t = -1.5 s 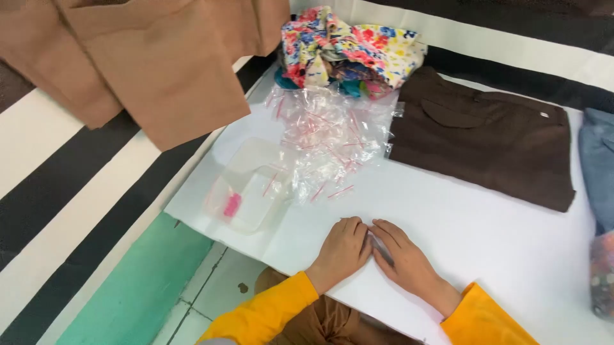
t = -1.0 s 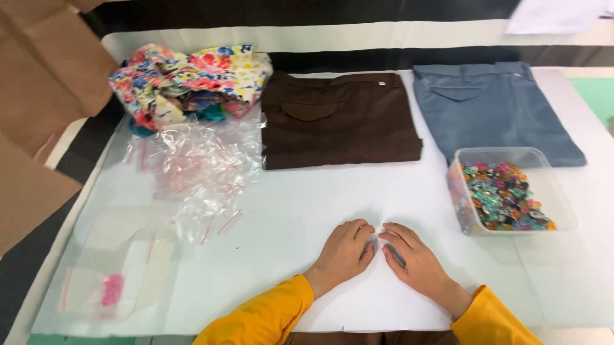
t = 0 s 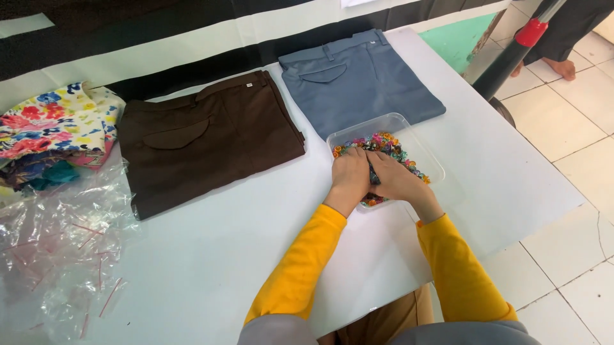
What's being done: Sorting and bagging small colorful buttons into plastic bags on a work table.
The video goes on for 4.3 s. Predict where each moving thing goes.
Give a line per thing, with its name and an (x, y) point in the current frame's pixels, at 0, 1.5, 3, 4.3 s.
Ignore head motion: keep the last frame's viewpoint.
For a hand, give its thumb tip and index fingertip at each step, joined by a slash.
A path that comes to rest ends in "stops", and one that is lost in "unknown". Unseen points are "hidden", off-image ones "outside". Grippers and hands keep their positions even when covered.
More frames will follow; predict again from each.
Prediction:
left hand: (363, 166)/(360, 156) (367, 185)/(360, 150) (379, 159)/(370, 153) (374, 164)/(370, 152)
right hand: (364, 190)/(361, 153) (368, 185)/(363, 145) (372, 175)/(372, 150) (373, 159)/(370, 155)

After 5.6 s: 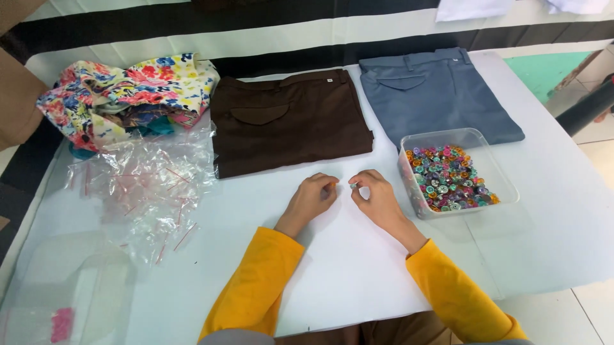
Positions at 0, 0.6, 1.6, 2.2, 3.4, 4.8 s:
left hand: (334, 189)/(338, 182) (340, 192)/(340, 186) (422, 194)/(424, 194) (431, 168)/(438, 158) (328, 184)/(330, 177) (328, 188)/(328, 180)
right hand: (356, 190)/(351, 183) (357, 193)/(352, 186) (441, 185)/(439, 176) (449, 169)/(447, 159) (350, 181)/(346, 176) (349, 183)/(342, 177)

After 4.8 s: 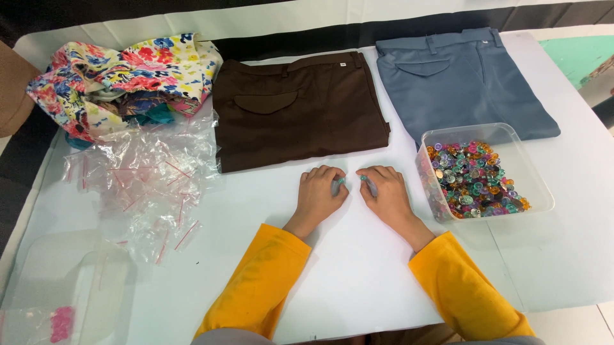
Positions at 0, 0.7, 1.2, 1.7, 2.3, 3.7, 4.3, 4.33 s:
left hand: (341, 186)/(342, 178) (341, 187)/(342, 177) (339, 184)/(337, 166) (459, 197)/(485, 159) (450, 172)/(448, 163) (464, 189)/(468, 165) (452, 178)/(448, 171) (452, 178)/(448, 171)
right hand: (364, 182)/(357, 175) (363, 182)/(357, 174) (369, 188)/(364, 173) (458, 208)/(472, 160) (457, 194)/(456, 161) (474, 179)/(474, 169) (474, 179)/(466, 165) (476, 178)/(467, 165)

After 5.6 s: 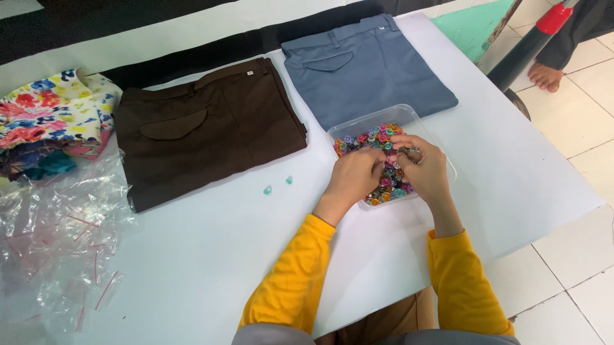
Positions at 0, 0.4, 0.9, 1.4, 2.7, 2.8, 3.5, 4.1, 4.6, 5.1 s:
translucent teal button: hidden hidden hidden (292, 187) (206, 208) stops
translucent teal button: hidden hidden (380, 149) (341, 175) (243, 198) stops
left hand: (379, 168)/(385, 164) (371, 163)/(377, 151) (380, 154)/(381, 144) (296, 180)/(296, 176) (222, 207)/(224, 200) (223, 207)/(224, 200) (221, 206)/(221, 197) stops
right hand: (402, 157)/(391, 140) (399, 156)/(384, 138) (387, 146)/(383, 158) (337, 175)/(323, 163) (249, 201)/(241, 196) (248, 201)/(241, 196) (245, 201)/(238, 196) (245, 201)/(237, 196) (250, 195)/(244, 186) (263, 192)/(258, 185)

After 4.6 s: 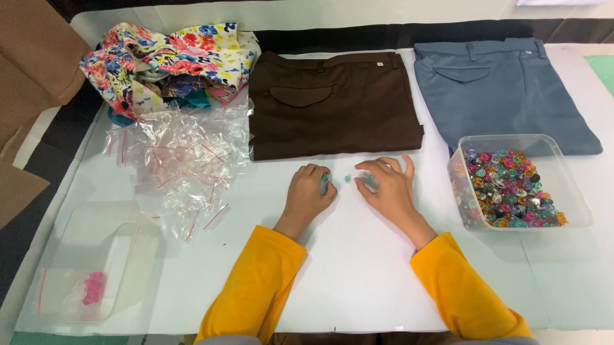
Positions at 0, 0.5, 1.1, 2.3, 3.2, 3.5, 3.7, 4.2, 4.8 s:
translucent teal button: hidden (373, 178) (372, 175) (395, 175) (371, 175) stops
left hand: (329, 182)/(328, 174) (326, 180)/(326, 174) (326, 182)/(324, 172) (346, 181)/(342, 164) (502, 215)/(499, 169) (491, 210)/(496, 163) (495, 200)/(492, 168) (496, 182)/(511, 153) (513, 209)/(519, 182)
right hand: (358, 179)/(357, 170) (371, 180)/(369, 173) (370, 178)/(368, 170) (391, 179)/(389, 168) (506, 215)/(517, 160) (493, 209)/(502, 157) (487, 199)/(496, 160) (526, 190)/(524, 163) (533, 197)/(539, 164)

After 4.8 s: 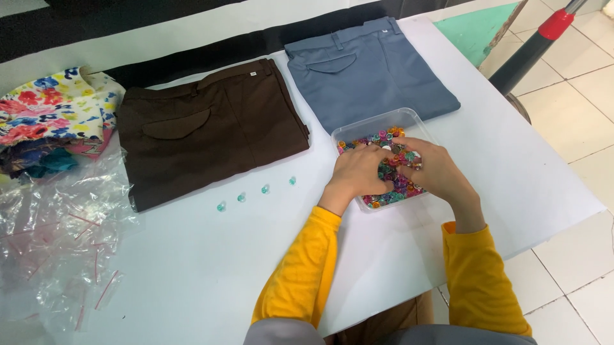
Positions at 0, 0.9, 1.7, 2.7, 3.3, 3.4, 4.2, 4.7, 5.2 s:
left hand: (390, 185)/(391, 157) (386, 155)/(392, 136) (379, 153)/(383, 141) (364, 147)/(366, 127) (271, 203)/(273, 196) (274, 206)/(275, 197) (266, 209)/(267, 201) stops
right hand: (398, 171)/(396, 139) (395, 159)/(390, 135) (398, 163)/(392, 145) (397, 158)/(391, 150) (296, 195)/(294, 188) (295, 193)/(292, 188) (299, 197)/(294, 191) (299, 200)/(293, 193) (298, 202)/(293, 194)

